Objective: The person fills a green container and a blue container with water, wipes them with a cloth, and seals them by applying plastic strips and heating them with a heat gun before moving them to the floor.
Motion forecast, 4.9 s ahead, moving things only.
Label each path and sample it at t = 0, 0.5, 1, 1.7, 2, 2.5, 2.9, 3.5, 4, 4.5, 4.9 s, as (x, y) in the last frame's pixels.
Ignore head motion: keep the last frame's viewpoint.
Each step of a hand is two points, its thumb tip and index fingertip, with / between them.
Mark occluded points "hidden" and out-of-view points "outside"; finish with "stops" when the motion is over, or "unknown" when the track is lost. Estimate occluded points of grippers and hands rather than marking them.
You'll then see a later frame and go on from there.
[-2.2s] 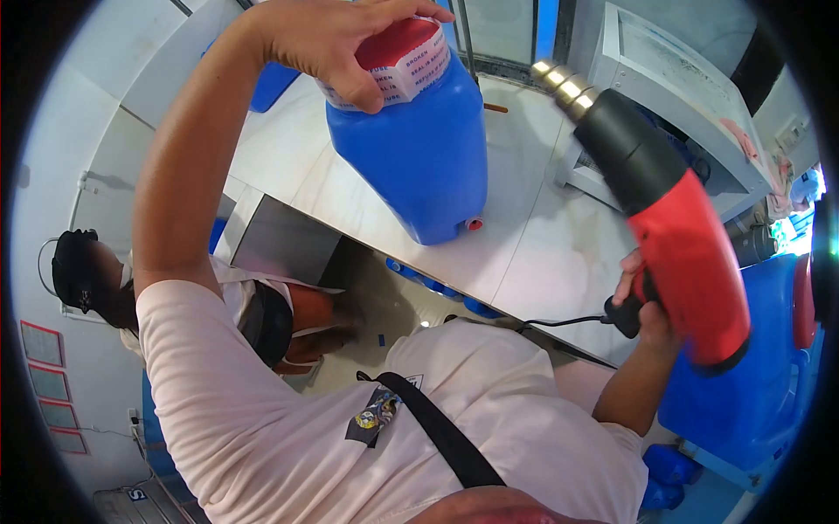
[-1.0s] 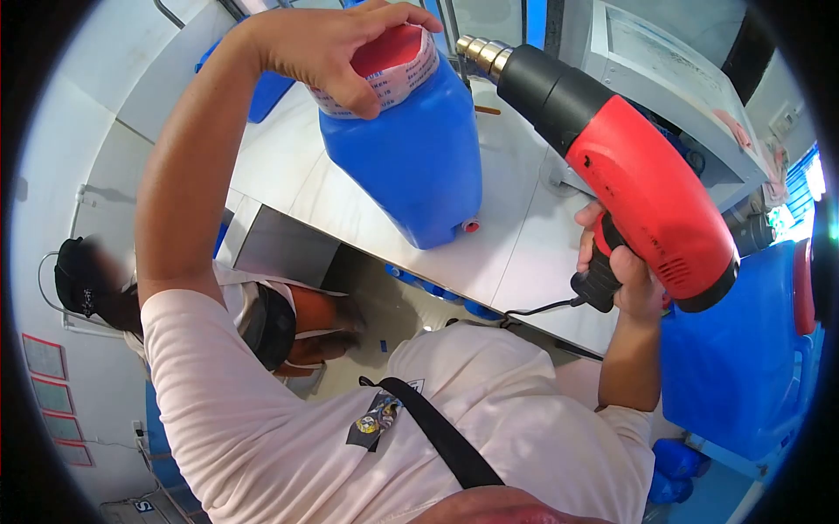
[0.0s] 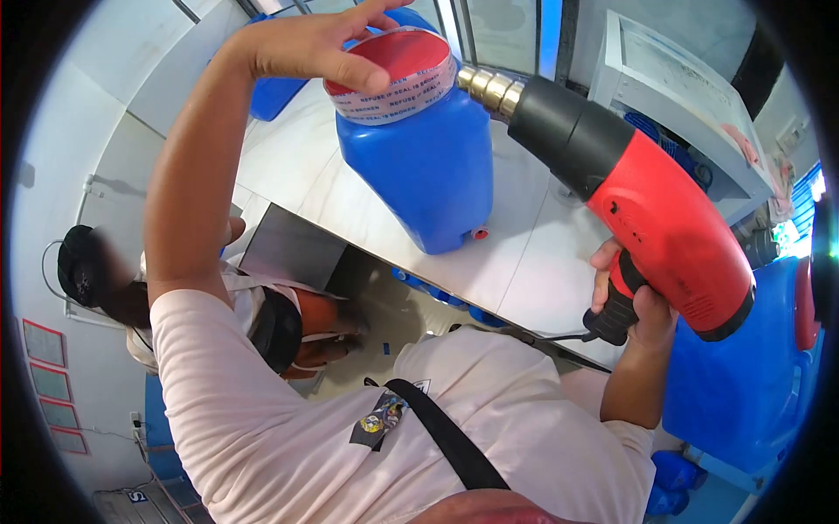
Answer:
blue water container with red cap: (419, 149) (419, 151) (416, 150) (414, 149) (418, 151) (418, 151) (418, 151) (401, 163) (409, 155) (425, 145) (433, 134)
red and black heat gun: (636, 203) (637, 218) (656, 199) (659, 208) (648, 214) (651, 213) (650, 216) (662, 231) (668, 213) (675, 216) (672, 162)
left hand: (385, 87)/(395, 4) (385, 77)/(355, 4) (402, 80)/(390, 14) (418, 47)/(439, 24) (406, 26)/outside (391, 2)/(405, 1) (367, 11)/(382, 11) (396, 24)/(405, 18) (425, 51)/(421, 30) (471, 47)/(453, 44) (433, 112)/(434, 26)
right hand: (645, 302)/(619, 222) (649, 312)/(621, 231) (666, 299)/(641, 219) (670, 308)/(647, 230) (658, 315)/(637, 232) (647, 334)/(627, 248) (661, 320)/(638, 239) (664, 348)/(634, 270) (672, 309)/(650, 238) (688, 294)/(656, 244) (699, 238)/(666, 185)

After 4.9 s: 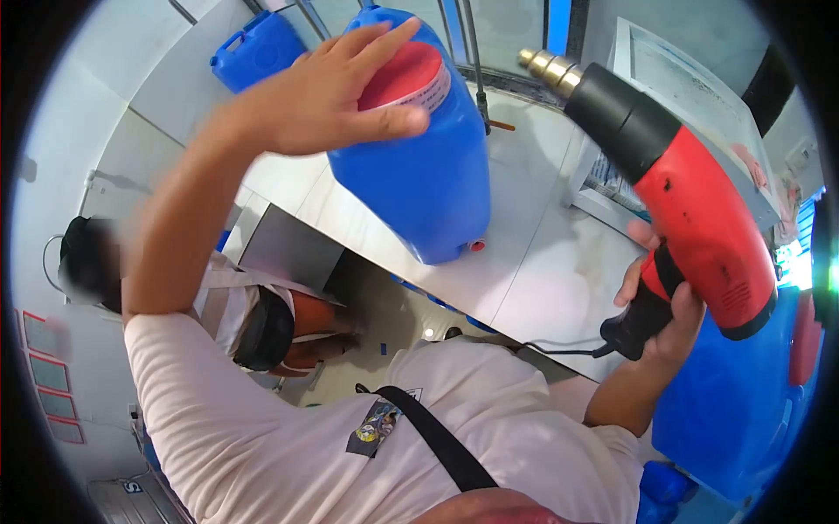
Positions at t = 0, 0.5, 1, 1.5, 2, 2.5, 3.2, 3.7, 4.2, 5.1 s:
blue water container with red cap: (416, 157) (416, 157) (405, 153) (458, 267) (456, 394) (471, 407) (615, 459) (641, 469) stops
red and black heat gun: (675, 194) (684, 67) hidden hidden hidden hidden hidden hidden hidden hidden
left hand: (413, 133)/(419, 37) (342, 50)/(377, 10) (405, 55)/(400, 45) (403, 113)/(371, 111) (426, 450)/(436, 438) (469, 417)/(470, 402) (621, 479)/(625, 470) (606, 428)/(604, 423) (606, 457)/(604, 453) outside
right hand: (696, 282)/(666, 216) (684, 78)/(701, 83) (616, 93)/(640, 81) (470, 371)/(473, 360) (536, 409)/(511, 387) outside outside outside/(545, 523) (445, 503)/(438, 498) outside

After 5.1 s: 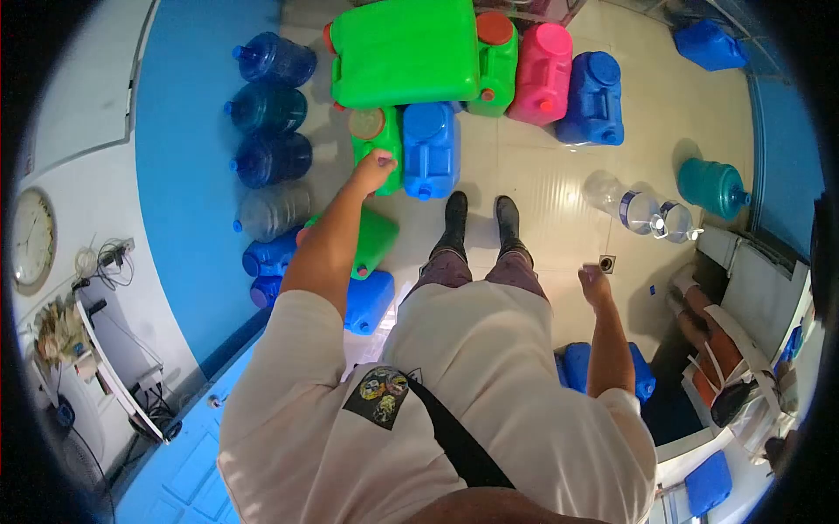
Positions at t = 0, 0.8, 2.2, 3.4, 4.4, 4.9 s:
green water container with red cap: (402, 52) (412, 67) (658, 389) outside outside outside
left hand: (396, 162)/(389, 158) (355, 112)/(357, 105) (646, 422)/(666, 417) outside outside outside
right hand: (578, 271)/(584, 267) (539, 301)/(545, 298) (565, 370)/(569, 366) (618, 514)/outside outside outside

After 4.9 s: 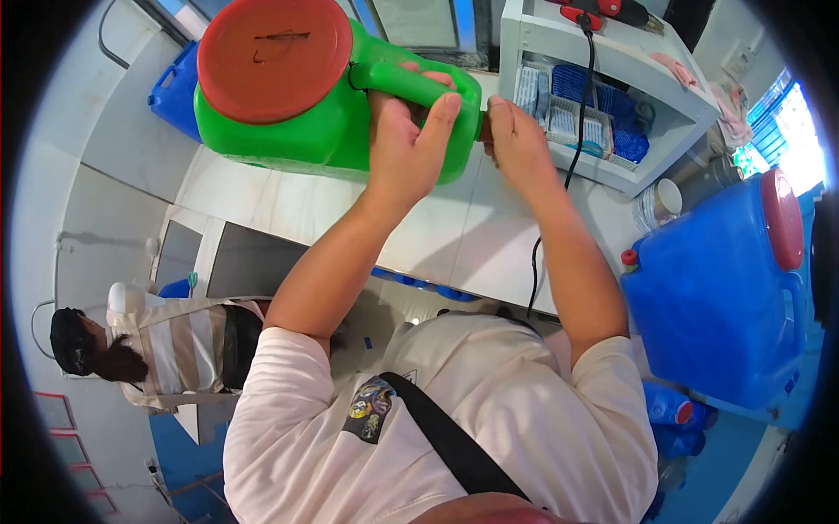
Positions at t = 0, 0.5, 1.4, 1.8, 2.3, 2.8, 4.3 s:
green water container with red cap: (334, 105) (356, 119) (331, 129) stops
small printed plastic seal: hidden hidden hidden hidden (598, 111) (472, 186) (502, 183)
left hand: (454, 94)/(447, 83) (275, 23)/(288, 11) (333, 235)/(323, 233) (361, 225)/(361, 236) (407, 234)/(403, 237) (472, 188)/(480, 187) (500, 191)/(504, 191)
right hand: (493, 101)/(493, 113) (426, 108)/(465, 83) (605, 123)/(606, 118) (559, 122)/(564, 112) (593, 120)/(600, 116) (480, 204)/(497, 175) (516, 209)/(518, 198)

